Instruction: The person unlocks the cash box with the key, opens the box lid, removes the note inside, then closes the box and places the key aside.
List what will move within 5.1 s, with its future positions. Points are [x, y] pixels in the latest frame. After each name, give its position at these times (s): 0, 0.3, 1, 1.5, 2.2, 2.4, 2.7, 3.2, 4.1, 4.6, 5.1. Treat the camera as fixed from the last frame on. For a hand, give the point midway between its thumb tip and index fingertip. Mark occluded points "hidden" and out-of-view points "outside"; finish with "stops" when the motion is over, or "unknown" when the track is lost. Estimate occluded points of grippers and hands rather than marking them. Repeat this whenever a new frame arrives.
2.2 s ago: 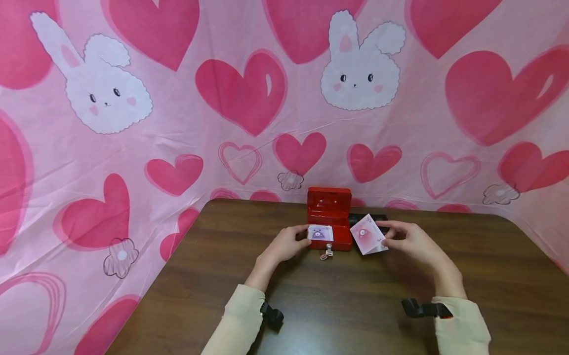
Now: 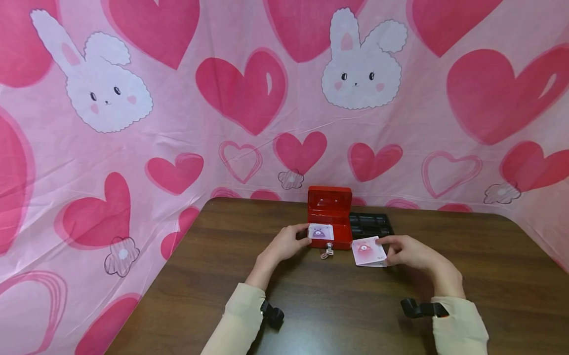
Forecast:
pink folded banknote: [368, 251] [368, 251] [356, 256] stops
right hand: [382, 255] [383, 257] [379, 245] [361, 236] [341, 233] [337, 233] [334, 232] [330, 234] [327, 230] [329, 229] [334, 226]

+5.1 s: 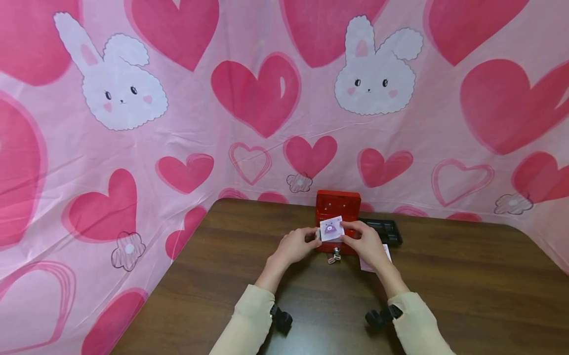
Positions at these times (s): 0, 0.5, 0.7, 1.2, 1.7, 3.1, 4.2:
purple folded banknote: [332, 229] [340, 227] [343, 228] [349, 229] [359, 228] [394, 239] [408, 255]
right hand: [342, 232] [351, 231] [354, 232] [360, 234] [371, 232] [408, 243] [420, 258]

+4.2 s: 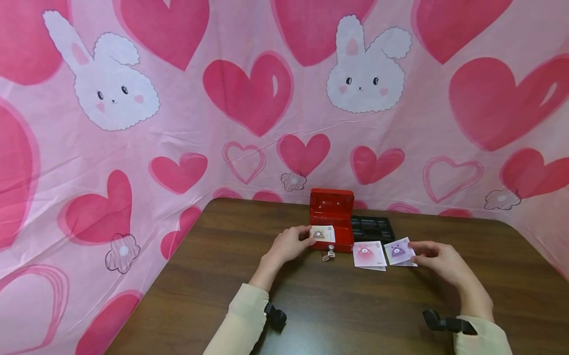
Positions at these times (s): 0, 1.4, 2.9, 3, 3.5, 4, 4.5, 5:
right hand: [413, 254] [397, 247] [355, 238] [352, 237] [341, 231] [338, 232] [333, 237] [331, 235]

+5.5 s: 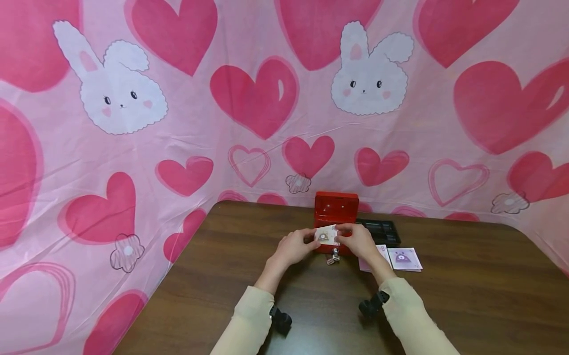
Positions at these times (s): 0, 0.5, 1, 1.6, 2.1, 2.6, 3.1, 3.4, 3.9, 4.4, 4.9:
beige folded banknote: [327, 235] [328, 234] [331, 231] [340, 226] [348, 226] [352, 231] [362, 241] [364, 247] [370, 259] [377, 277] [378, 281]
right hand: [337, 234] [339, 232] [344, 229] [353, 225] [358, 224] [360, 227] [370, 236] [373, 242] [379, 251] [386, 266] [389, 272]

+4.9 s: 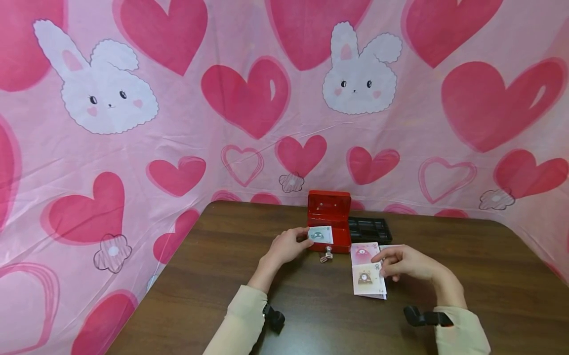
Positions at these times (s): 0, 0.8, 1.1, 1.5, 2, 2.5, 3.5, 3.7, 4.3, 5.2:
green folded banknote: [320, 235] [320, 235] [320, 235] [320, 235] [320, 235] [320, 235] [320, 235] [318, 235] [318, 235] [336, 221]
right hand: [380, 270] [382, 271] [379, 264] [371, 252] [360, 241] [346, 236] [332, 236] [330, 238] [327, 238] [348, 223]

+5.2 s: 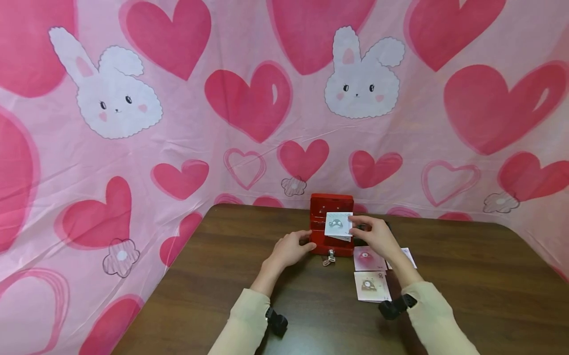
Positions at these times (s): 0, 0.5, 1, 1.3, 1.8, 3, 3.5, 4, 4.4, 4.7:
green folded banknote: [339, 225] [349, 231] [367, 234] [377, 235] [383, 244] [412, 278] [413, 280] [413, 282] stops
right hand: [351, 226] [362, 234] [381, 237] [391, 237] [397, 241] [423, 261] [425, 269] [426, 275] stops

